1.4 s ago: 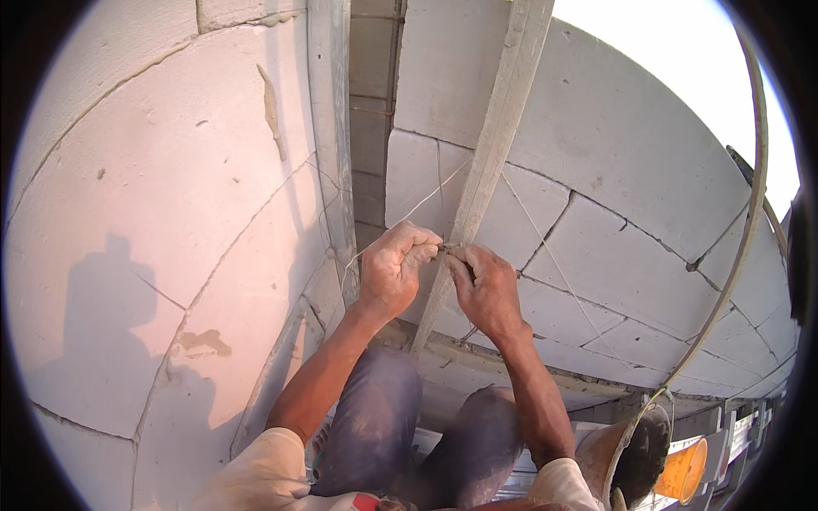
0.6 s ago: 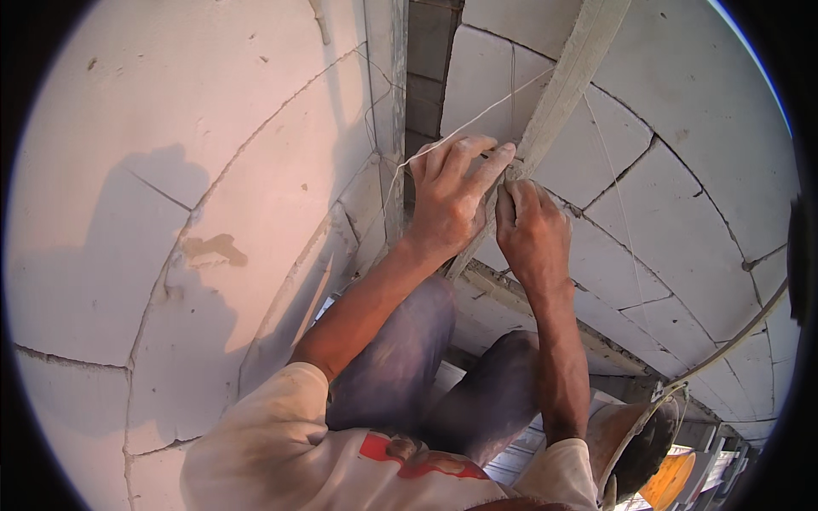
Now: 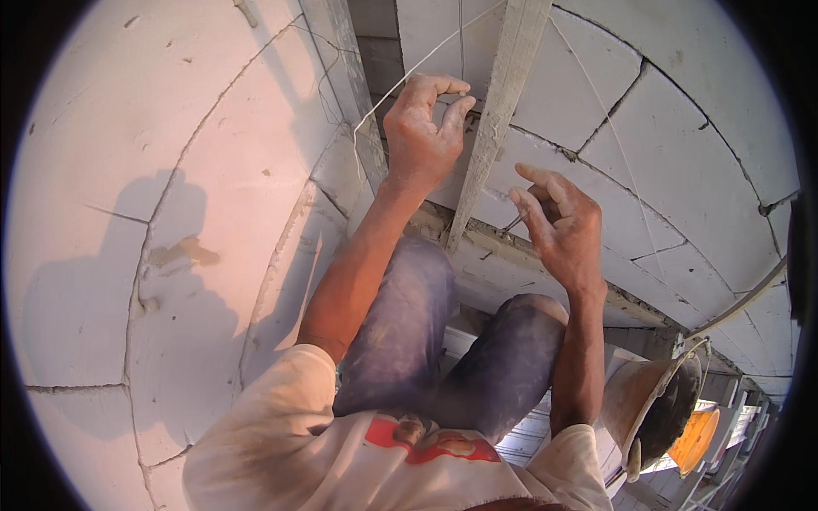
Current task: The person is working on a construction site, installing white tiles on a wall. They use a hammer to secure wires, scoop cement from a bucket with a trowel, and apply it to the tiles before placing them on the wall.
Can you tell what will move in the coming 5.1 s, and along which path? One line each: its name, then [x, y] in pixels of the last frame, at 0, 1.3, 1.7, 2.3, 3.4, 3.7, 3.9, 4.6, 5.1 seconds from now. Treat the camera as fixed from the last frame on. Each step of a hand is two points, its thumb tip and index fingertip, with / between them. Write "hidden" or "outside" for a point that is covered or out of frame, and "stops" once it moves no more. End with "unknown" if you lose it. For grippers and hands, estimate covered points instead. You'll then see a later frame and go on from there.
claw hammer with wooden handle: hidden hidden hidden hidden hidden hidden hidden [671, 126] [661, 157]
small metal nail: [463, 95] hidden hidden hidden [467, 96] [470, 90] [472, 95] [492, 95] [472, 91]
thin white string: [422, 61] [422, 61] [422, 61] [422, 61] [422, 61] [422, 61] [422, 61] [422, 61] [442, 45]
right hand: [516, 199]/[522, 173] [488, 384]/[490, 379] [567, 462]/[556, 466] [636, 414]/[655, 410] unknown

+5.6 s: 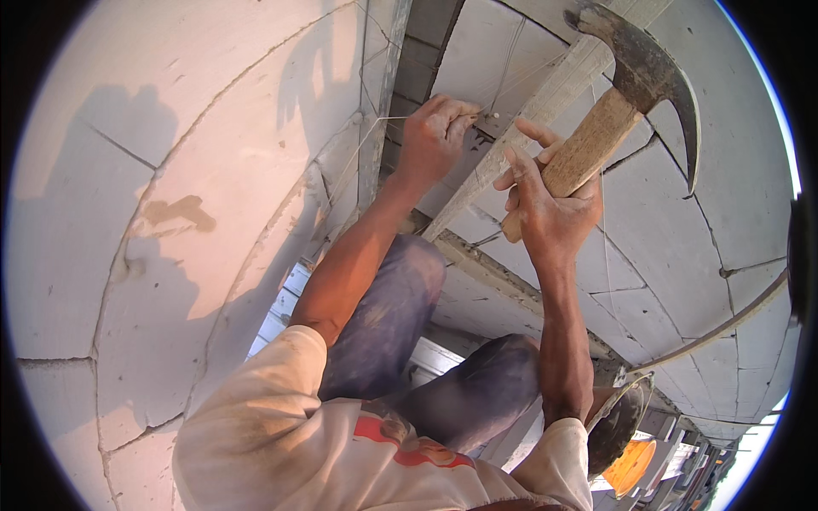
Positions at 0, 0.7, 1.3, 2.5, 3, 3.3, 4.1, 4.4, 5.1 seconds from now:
claw hammer with wooden handle: [613, 118] [580, 129] [576, 132] [588, 160] [581, 118] [569, 119] [545, 111] [548, 114] [534, 123]
thin white string: [460, 116] [478, 137] [485, 136] [491, 121] [498, 110] [494, 107] [496, 112] [492, 118] [490, 139]
left hand: [466, 116]/[470, 108] [472, 138]/[445, 125] [484, 122]/[480, 120] [479, 115]/[484, 114] [488, 118]/[491, 107] [487, 119]/[487, 105] [491, 124]/[489, 120] [493, 124]/[489, 114] [479, 136]/[492, 150]
right hand: [513, 153]/[543, 145] [508, 166]/[528, 155] [509, 180]/[525, 172] [561, 226]/[592, 186] [577, 205]/[599, 141] [573, 205]/[587, 144] [569, 193]/[562, 138] [578, 193]/[579, 142] [576, 193]/[566, 134]

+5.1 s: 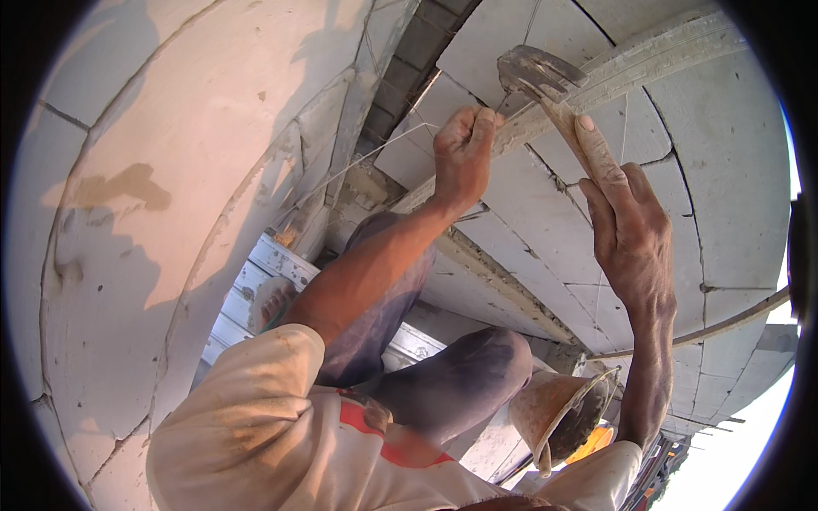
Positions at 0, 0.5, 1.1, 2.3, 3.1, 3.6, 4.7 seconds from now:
claw hammer with wooden handle: [560, 115] [591, 108] [566, 115] [563, 114] [544, 186] [570, 395] [474, 473]
thin white string: [501, 120] [498, 125] [504, 126] [495, 124] [480, 122] [456, 132] hidden
left hand: [487, 114]/[498, 131] [485, 122]/[493, 130] [488, 127]/[494, 129] [484, 126]/[490, 124] [476, 133]/[479, 126] [454, 235]/[460, 168] [567, 381]/[546, 366]
right hand: [590, 195]/[594, 135] [599, 194]/[616, 132] [586, 194]/[593, 137] [577, 191]/[584, 144] [555, 248]/[591, 195] [581, 402]/[570, 390] [509, 477]/[513, 477]

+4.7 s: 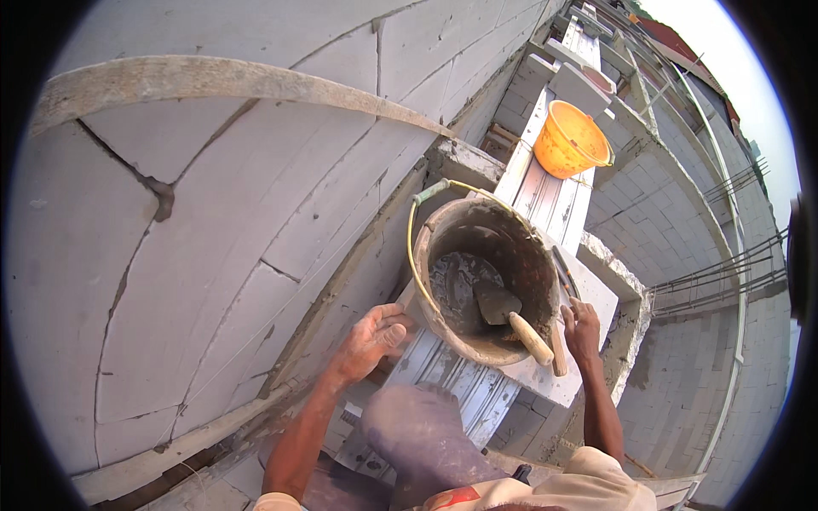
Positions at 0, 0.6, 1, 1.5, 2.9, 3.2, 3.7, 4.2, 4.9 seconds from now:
claw hammer with wooden handle: [560, 326] [535, 320] [535, 320] [535, 320] [535, 320] [535, 320] [535, 320] hidden hidden
mortar bucket with yellow handle: [486, 281] [461, 318] [458, 497] hidden hidden hidden hidden hidden hidden
trowel with wooden handle: [514, 318] [523, 352] [530, 404] outside outside outside outside hidden hidden
left hand: [404, 326]/[401, 310] [457, 337]/[433, 327] outside unknown
right hand: [569, 311]/[573, 301] [535, 372]/[548, 349] [574, 469]/[575, 433] outside outside [442, 47]/outside outside unknown

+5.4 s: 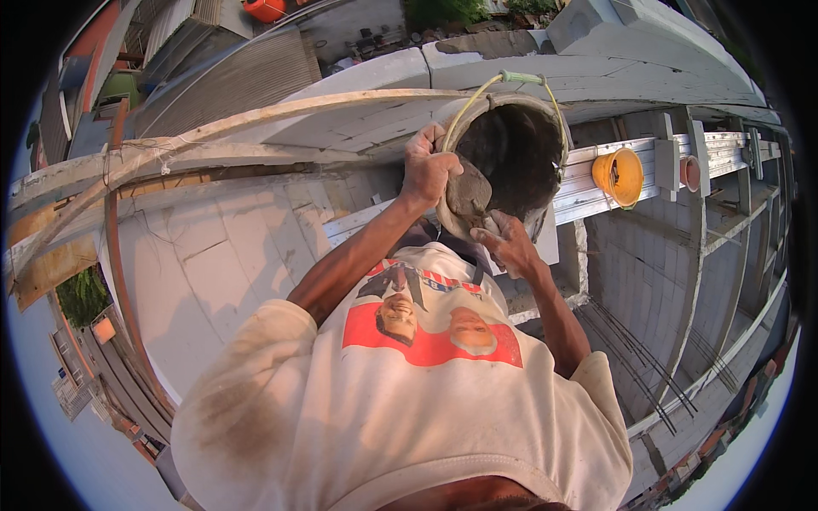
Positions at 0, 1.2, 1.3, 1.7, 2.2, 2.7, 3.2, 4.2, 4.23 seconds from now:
mortar bucket with yellow handle: [501, 164] [463, 191] [465, 190] [478, 183] [514, 165] [478, 170] [456, 196] [456, 182] [458, 182]
trowel with wooden handle: [474, 201] [429, 65] [455, 67] [540, 131] [499, 198] [482, 194] [391, 58] [512, 160] [513, 174]
left hand: [458, 163]/[441, 152] [429, 208]/[422, 194] [429, 207]/[422, 195] [443, 187]/[433, 178] [473, 173]/[457, 166] [434, 185]/[422, 176] [421, 220]/[412, 198] [419, 195]/[411, 180] [421, 193]/[414, 177]
right hand: [474, 231]/[484, 232] [457, 94]/[462, 92] [478, 95]/[482, 97] [548, 176]/[549, 168] [505, 226]/[506, 218] [504, 230]/[513, 236] [428, 80]/[430, 71] [527, 193]/[530, 176] [523, 200]/[528, 183]

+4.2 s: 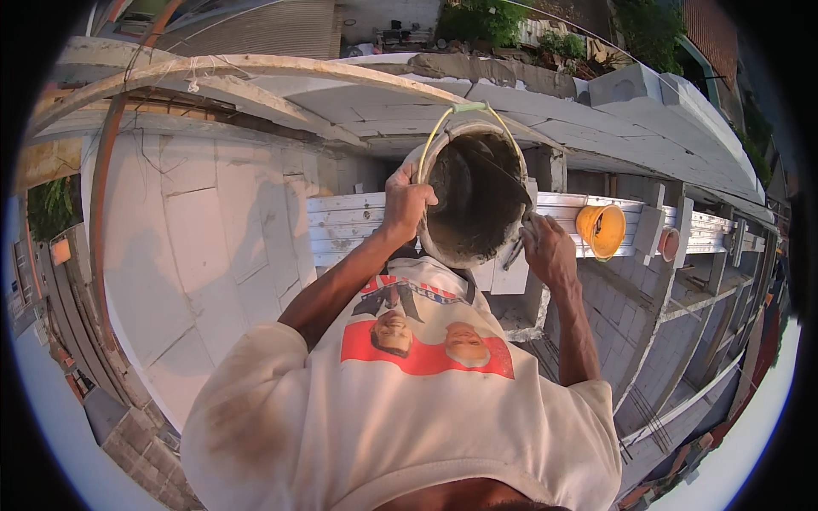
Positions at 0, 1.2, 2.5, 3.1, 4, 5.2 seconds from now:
mortar bucket with yellow handle: [470, 194] [525, 192] [485, 199] [494, 198] [501, 198] [450, 206]
trowel with wooden handle: [521, 202] [484, 215] [608, 118] [649, 128] [503, 216] [394, 52]
left hand: [432, 195]/[429, 178] [475, 181]/[462, 168] [449, 198]/[445, 184] [457, 199]/[454, 186] [483, 201]/[473, 191] [418, 204]/[417, 177]
right hand: [525, 228]/[532, 213] [475, 230]/[482, 226] [614, 131]/[607, 138] [665, 154]/[648, 158] [495, 245]/[497, 241] [428, 63]/[422, 52]

